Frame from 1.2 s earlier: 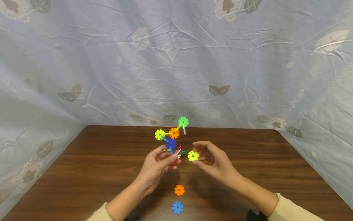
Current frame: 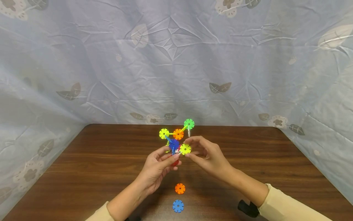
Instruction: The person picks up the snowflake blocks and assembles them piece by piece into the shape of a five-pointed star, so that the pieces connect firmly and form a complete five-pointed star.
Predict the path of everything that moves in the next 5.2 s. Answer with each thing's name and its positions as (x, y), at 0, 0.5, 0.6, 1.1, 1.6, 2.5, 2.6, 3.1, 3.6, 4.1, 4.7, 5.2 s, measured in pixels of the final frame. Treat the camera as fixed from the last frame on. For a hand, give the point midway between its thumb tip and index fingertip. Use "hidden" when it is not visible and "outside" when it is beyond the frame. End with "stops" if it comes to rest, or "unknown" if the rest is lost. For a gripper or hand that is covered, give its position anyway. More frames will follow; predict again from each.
multicolored snowflake block assembly: (175, 141) (175, 142) (175, 141) (174, 140) (166, 137) (162, 137) (162, 137) (163, 137) (166, 138) stops
yellow-green snowflake block: (185, 149) (184, 151) (184, 151) (183, 148) (175, 142) (172, 142) (172, 142) (171, 144) (173, 145) stops
white, pink and green block cluster: (180, 151) (180, 151) (180, 151) (180, 151) (180, 151) (179, 151) (179, 151) (182, 150) (179, 168) (179, 168) (185, 168) (189, 153)
left hand: (177, 152) (178, 153) (178, 153) (176, 150) (169, 146) (166, 145) (166, 145) (165, 145) (167, 146) (166, 146) (167, 146) (169, 146)
right hand: (186, 149) (186, 152) (186, 152) (184, 149) (190, 151) (175, 148) (176, 148) (181, 148) (186, 158) (176, 168) (183, 169) (187, 154)

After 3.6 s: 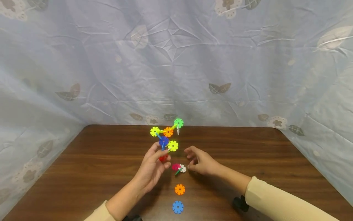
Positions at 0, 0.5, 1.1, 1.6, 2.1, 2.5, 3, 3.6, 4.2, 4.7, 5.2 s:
yellow-green snowflake block: (173, 146) (172, 146) (171, 147) (173, 148) (175, 147) (177, 149) (178, 150) (176, 152) stops
white, pink and green block cluster: (179, 169) (179, 169) (185, 168) (189, 154) (191, 149) (191, 148) (190, 150) (189, 152) (188, 152) (186, 155) (186, 155)
right hand: (186, 159) (176, 169) (182, 170) (187, 154) (190, 149) (188, 148) (187, 149) (186, 151) (185, 151) (183, 154) (183, 153)

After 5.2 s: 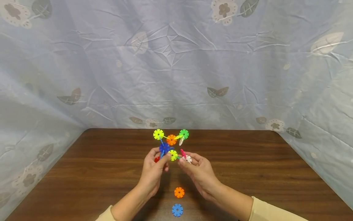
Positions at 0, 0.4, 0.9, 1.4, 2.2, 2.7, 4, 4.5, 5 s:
yellow-green snowflake block: (173, 155) (174, 154) (174, 150) (173, 153) (171, 148) (170, 147) (164, 148) (165, 149) (168, 151)
white, pink and green block cluster: (185, 157) (185, 156) (186, 154) (184, 158) (182, 155) (181, 156) (173, 156) (174, 159) (176, 162)
orange snowflake block: (179, 192) (179, 192) (179, 192) (179, 192) (179, 192) (179, 192) (186, 187) (190, 162) (187, 149)
left hand: (168, 151) (169, 149) (167, 144) (167, 146) (175, 147) (173, 147) (168, 148) (169, 151) (174, 154)
right hand: (182, 156) (181, 155) (181, 151) (181, 158) (180, 153) (178, 154) (184, 186) (188, 163) (186, 150)

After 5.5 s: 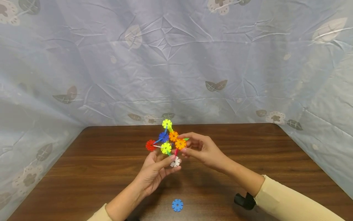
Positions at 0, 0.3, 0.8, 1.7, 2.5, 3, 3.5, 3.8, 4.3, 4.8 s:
multicolored snowflake block assembly: (168, 143) (168, 143) (169, 142) (163, 134) (146, 132) (149, 134) (153, 135) (158, 137) (163, 140) (166, 141)
yellow-green snowflake block: (166, 148) (167, 148) (166, 147) (160, 140) (144, 138) (146, 140) (150, 141) (155, 143) (160, 145) (162, 146)
white, pink and green block cluster: (175, 160) (174, 159) (173, 159) (168, 152) (154, 147) (156, 150) (159, 152) (164, 153) (169, 157) (171, 158)
orange snowflake block: (181, 144) (179, 146) (179, 147) (172, 140) (155, 135) (156, 138) (160, 140) (165, 141) (171, 145) (174, 147)
blue and yellow block cluster: hidden hidden hidden hidden (164, 146) (165, 145) (177, 150) (187, 150) (192, 149) (192, 146)
left hand: (172, 150) (173, 149) (172, 149) (167, 142) (151, 138) (153, 137) (157, 140) (163, 142) (168, 146) (170, 146)
right hand: (179, 145) (177, 146) (177, 147) (176, 137) (164, 147) (163, 143) (174, 148) (183, 147) (189, 149) (190, 143)

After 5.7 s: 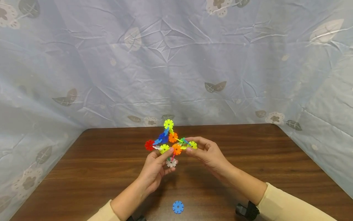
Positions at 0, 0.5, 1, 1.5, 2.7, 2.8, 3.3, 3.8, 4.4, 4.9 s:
multicolored snowflake block assembly: (168, 143) (169, 144) (170, 143) (173, 139) (169, 139) (168, 139) (165, 139) stops
yellow-green snowflake block: (164, 149) (164, 151) (165, 148) (166, 144) (162, 140) (161, 140) (159, 139) stops
white, pink and green block cluster: (172, 161) (171, 162) (170, 161) (170, 157) (161, 153) (160, 153) (157, 153) (154, 152) stops
orange snowflake block: (176, 149) (176, 151) (177, 149) (177, 146) (172, 145) (171, 145) (168, 145) (165, 145) stops
blue and yellow block cluster: (189, 145) (187, 146) (187, 145) (189, 144) (184, 145) (184, 145) (182, 146) (177, 148) (177, 151) (178, 153)
light blue snowflake block: (178, 207) (178, 207) (178, 207) (178, 207) (178, 207) (178, 207) (178, 207) (178, 207) (180, 209) (188, 193)
right hand: (185, 144) (182, 146) (182, 144) (185, 143) (181, 143) (181, 144) (178, 145) (183, 161) (177, 210) (185, 193)

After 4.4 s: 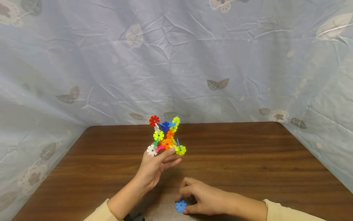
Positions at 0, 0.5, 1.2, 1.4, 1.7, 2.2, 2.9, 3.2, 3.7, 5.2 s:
multicolored snowflake block assembly: (165, 136) (166, 136) (174, 141) (175, 142) (176, 143) (178, 144) (180, 143) (180, 144) (181, 145) (180, 149)
yellow-green snowflake block: (158, 136) (160, 136) (168, 139) (169, 139) (171, 140) (173, 141) (177, 138) (178, 138) (178, 139) (179, 142)
white, pink and green block cluster: (154, 149) (154, 149) (160, 149) (161, 150) (161, 150) (163, 150) (166, 143) (166, 142) (167, 144) (167, 147)
orange snowflake block: (167, 144) (167, 145) (174, 149) (174, 149) (175, 151) (177, 152) (178, 148) (179, 148) (179, 150) (179, 154)
blue and yellow block cluster: (179, 149) (180, 151) (184, 158) (185, 159) (186, 161) (187, 162) (186, 159) (187, 160) (187, 162) (186, 166)
light blue snowflake block: (181, 206) (189, 191) (200, 149) (195, 147) (192, 146) (190, 147) (191, 145) (192, 146) (191, 148) (190, 152)
left hand: (172, 143) (173, 146) (178, 149) (179, 150) (180, 151) (181, 153) (179, 149) (180, 152) (181, 154) (181, 158)
right hand: (178, 207) (187, 191) (198, 150) (195, 148) (191, 147) (189, 147) (189, 145) (190, 146) (189, 148) (188, 152)

